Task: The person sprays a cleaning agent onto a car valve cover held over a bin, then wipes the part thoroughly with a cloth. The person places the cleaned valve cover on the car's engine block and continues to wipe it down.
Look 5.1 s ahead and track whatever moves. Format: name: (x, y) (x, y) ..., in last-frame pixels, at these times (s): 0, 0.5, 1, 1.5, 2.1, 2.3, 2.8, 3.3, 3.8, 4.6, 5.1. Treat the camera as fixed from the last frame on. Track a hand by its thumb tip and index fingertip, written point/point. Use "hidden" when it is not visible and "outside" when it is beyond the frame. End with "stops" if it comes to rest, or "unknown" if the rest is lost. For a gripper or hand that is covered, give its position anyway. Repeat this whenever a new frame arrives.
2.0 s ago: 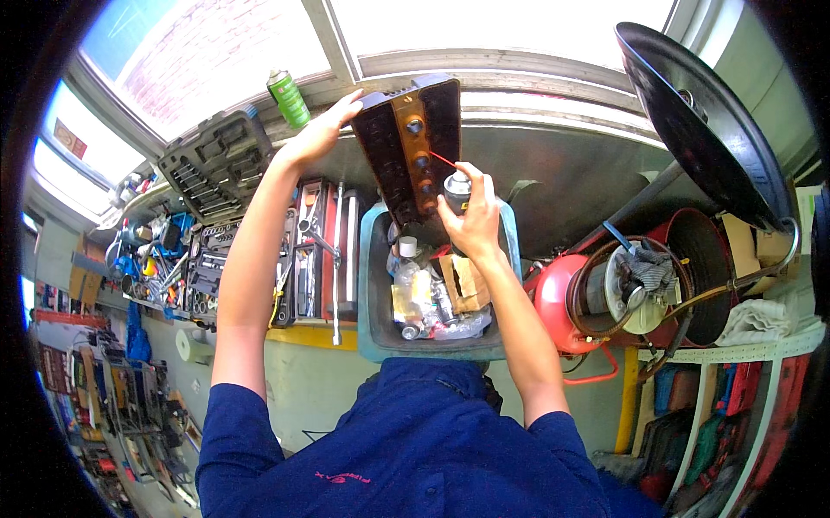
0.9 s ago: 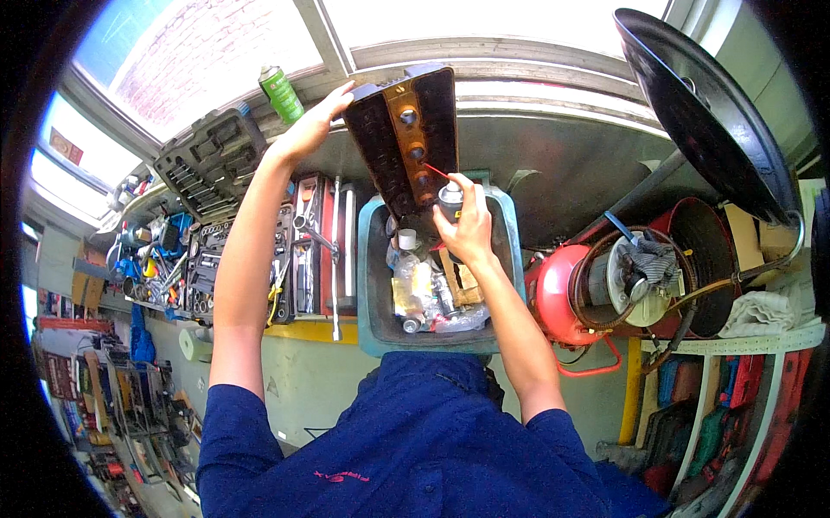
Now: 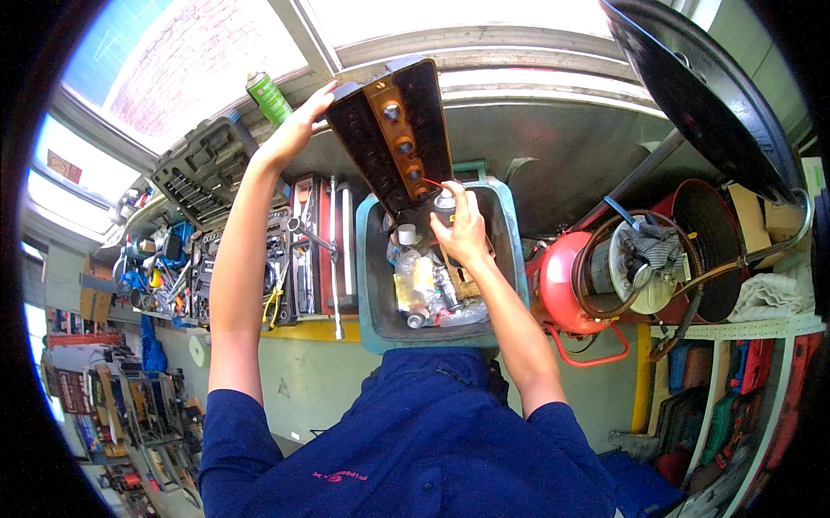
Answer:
black spray can with red straw: (446, 210) (448, 211) (446, 212) (446, 219) (481, 175) (471, 138) (444, 123) (459, 113) (478, 114) (475, 149) (471, 171)
right hand: (437, 216)/(449, 184) (439, 215)/(452, 186) (437, 216)/(449, 186) (436, 224)/(448, 195) (465, 172)/(488, 138) (452, 134)/(475, 92) (427, 123)/(444, 82) (441, 114)/(460, 73) (459, 111)/(481, 73) (460, 145)/(479, 109) (460, 171)/(477, 138)

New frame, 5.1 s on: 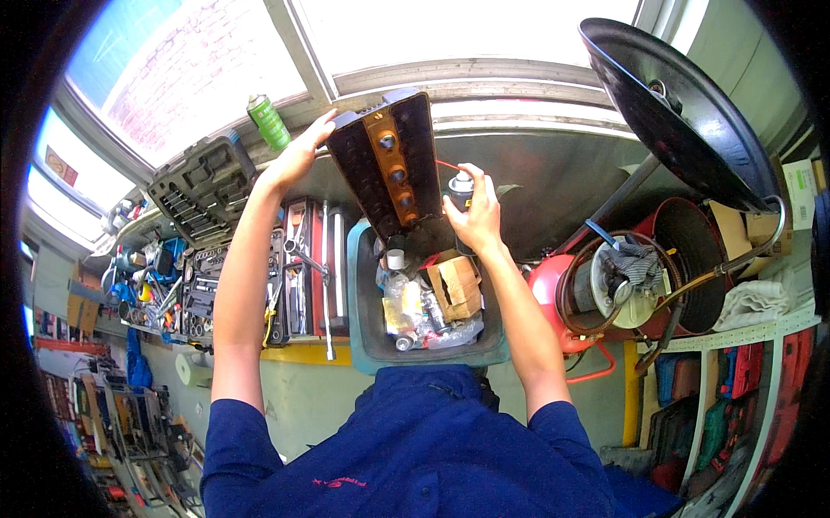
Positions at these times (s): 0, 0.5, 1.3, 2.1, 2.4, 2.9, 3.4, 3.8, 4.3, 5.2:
black spray can with red straw: (460, 198) (462, 215) (461, 234) (463, 249) (460, 248) (457, 249) (455, 251) (453, 251) (449, 252) hidden
right hand: (450, 198)/(466, 166) (451, 216)/(464, 186) (452, 236)/(463, 211) (453, 246)/(468, 225) (451, 244)/(468, 224) (448, 245)/(466, 224) (446, 246)/(464, 226) stops

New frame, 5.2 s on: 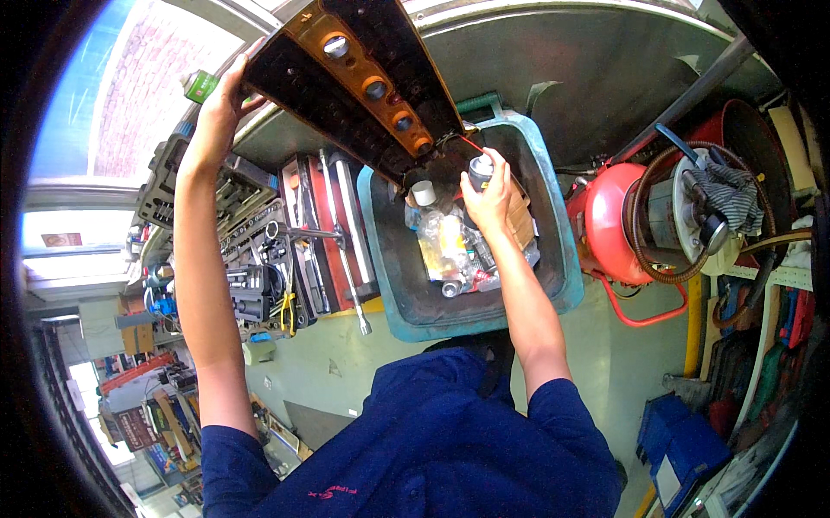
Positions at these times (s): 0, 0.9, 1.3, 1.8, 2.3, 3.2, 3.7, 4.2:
black spray can with red straw: hidden (467, 192) (469, 201) (465, 204) (462, 207) (454, 213) (452, 212) (448, 214)

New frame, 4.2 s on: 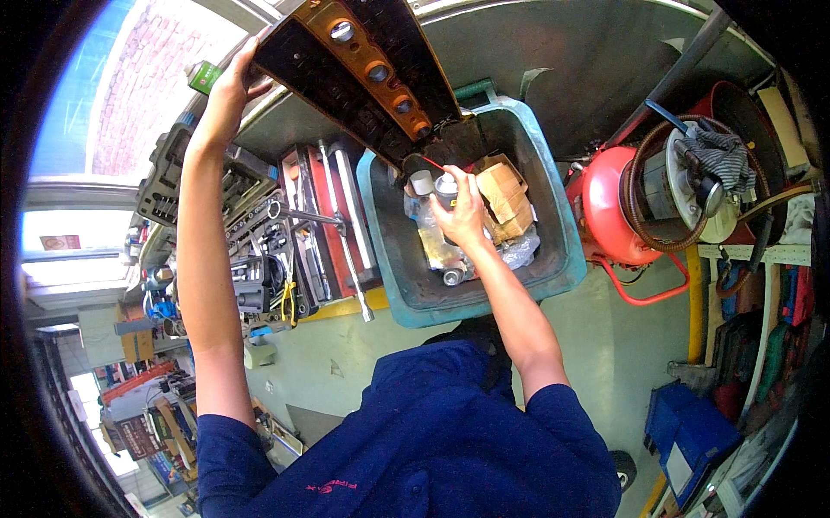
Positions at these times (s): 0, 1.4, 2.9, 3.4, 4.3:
black and amber valve cover: (367, 65) (367, 65) (361, 80) (455, 147) (465, 246)
black spray can with red straw: (447, 196) (432, 212) (553, 284) (592, 252) (583, 183)
left hand: (240, 50)/(267, 40) (245, 49)/(268, 35) (318, 101)/(299, 50) (381, 213)/(389, 135) (417, 349)/(427, 281)
right hand: (435, 197)/(449, 169) (420, 215)/(429, 185) (550, 262)/(590, 236) (577, 236)/(611, 207) (561, 179)/(582, 134)

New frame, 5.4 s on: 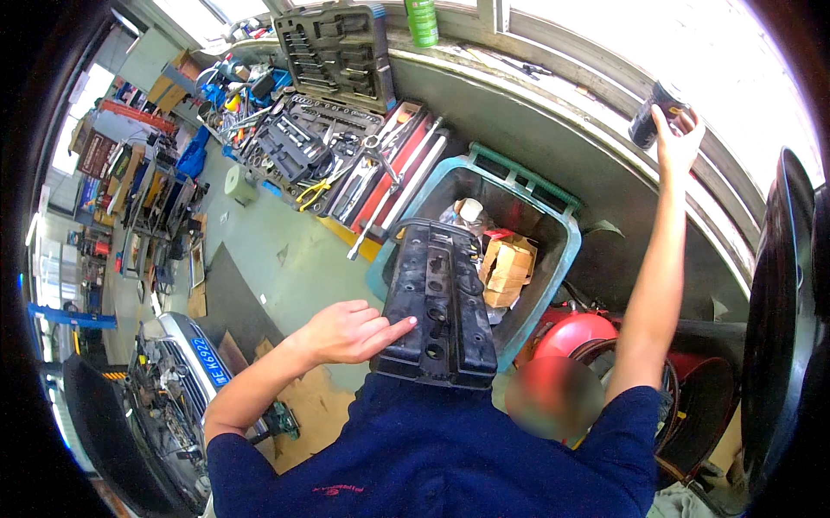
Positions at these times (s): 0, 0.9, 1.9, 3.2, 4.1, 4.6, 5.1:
black and amber valve cover: (436, 306) (394, 275) (345, 302) (290, 301) (185, 345) (167, 367) (174, 385)
left hand: (381, 333)/(416, 317) (346, 319)/(338, 258) (297, 352)/(298, 359) (271, 336)/(274, 330) (200, 386)/(205, 390) (182, 395)/(187, 396) (184, 399)/(186, 398)
right hand: (658, 110)/(693, 113) (514, 330)/(532, 316) (439, 256)/(436, 257) (404, 251)/(408, 252) (177, 284)/(185, 288) (150, 326)/(157, 326) (158, 356)/(164, 356)

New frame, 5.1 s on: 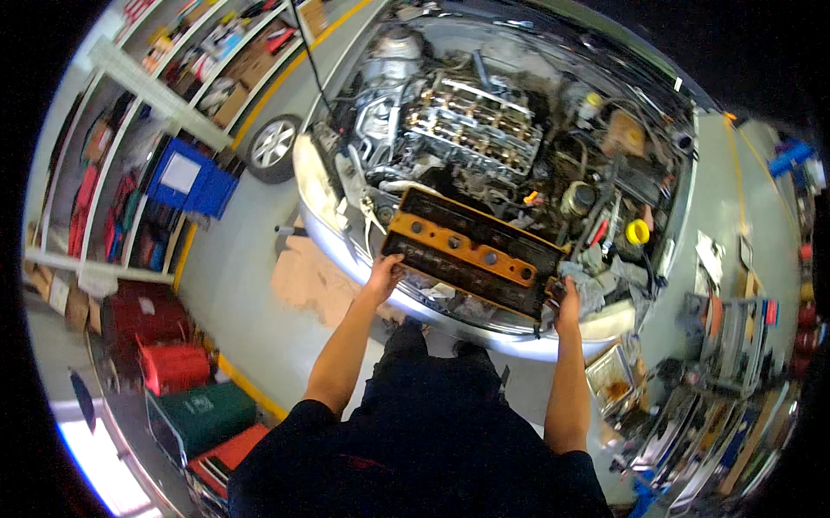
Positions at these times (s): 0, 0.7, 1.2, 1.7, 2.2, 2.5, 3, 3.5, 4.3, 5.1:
black and amber valve cover: (472, 254) (484, 254) (490, 255) stops
grey cloth rag: (590, 290) (593, 288) (588, 293) (602, 309) (589, 294) (590, 298) (596, 295) (623, 338) (590, 370) (610, 353)
left hand: (404, 254)/(397, 261) (426, 264)/(419, 255) (399, 269)/(386, 254) (422, 257)/(415, 239) (434, 299)/(431, 290) (443, 303)/(437, 295) (447, 315)/(456, 303) (578, 344)/(585, 329) (610, 339)/(620, 338) (623, 335)/(611, 338)
right hand: (570, 279)/(561, 280) (575, 302)/(581, 299) (604, 320)/(604, 320) (634, 323)/(633, 321) (600, 314)/(608, 311) (582, 331)/(594, 328) (613, 309)/(622, 310) (652, 339)/(646, 333) (651, 347)/(649, 341) (636, 321)/(620, 331)

